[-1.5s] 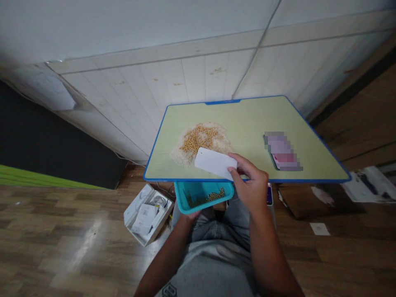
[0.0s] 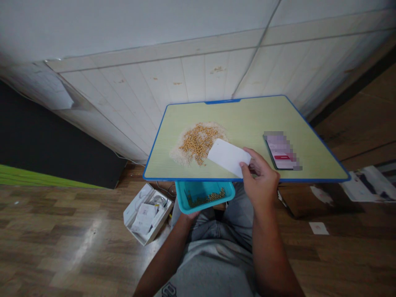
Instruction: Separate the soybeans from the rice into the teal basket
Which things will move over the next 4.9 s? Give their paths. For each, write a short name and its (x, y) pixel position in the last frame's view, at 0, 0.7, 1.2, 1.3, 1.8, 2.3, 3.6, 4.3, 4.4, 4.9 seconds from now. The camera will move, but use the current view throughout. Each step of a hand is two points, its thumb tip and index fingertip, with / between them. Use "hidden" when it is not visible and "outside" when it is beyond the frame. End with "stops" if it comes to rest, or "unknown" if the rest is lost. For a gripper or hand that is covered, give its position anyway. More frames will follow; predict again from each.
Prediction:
white plastic card: (229, 158) (234, 154) (225, 157) (226, 156) (227, 157) (232, 156) (226, 160) (222, 164) stops
right hand: (242, 163)/(241, 150) (246, 162)/(248, 149) (238, 163)/(238, 151) (239, 163)/(239, 151) (240, 163)/(239, 151) (244, 163)/(246, 150) (240, 165)/(239, 153) (236, 167)/(234, 155) stops

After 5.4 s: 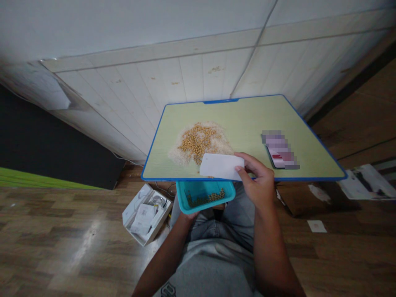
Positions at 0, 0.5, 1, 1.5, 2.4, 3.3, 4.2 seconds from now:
white plastic card: (222, 167) (221, 169) (219, 162) (214, 166) (211, 170) (242, 149) (244, 150)
right hand: (236, 167)/(233, 156) (235, 168)/(232, 157) (234, 165)/(232, 154) (228, 167)/(224, 158) (225, 170)/(220, 160) (255, 158)/(262, 143) (257, 158)/(262, 146)

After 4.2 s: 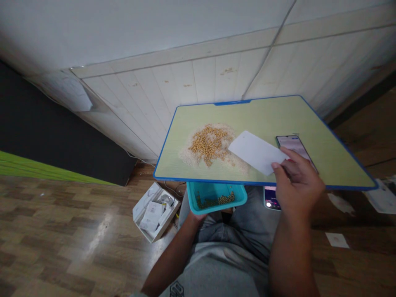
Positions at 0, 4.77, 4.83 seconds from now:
white plastic card: (257, 153) (241, 157) (241, 157)
right hand: (272, 162)/(278, 149) (256, 164)/(256, 152) (257, 164)/(256, 152)

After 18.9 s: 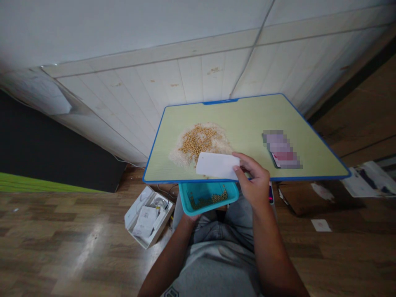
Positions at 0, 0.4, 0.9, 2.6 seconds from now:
white plastic card: (218, 166) (216, 168) (213, 167) (225, 155)
right hand: (234, 167)/(231, 155) (232, 167)/(229, 157) (230, 168)/(225, 157) (240, 162)/(240, 150)

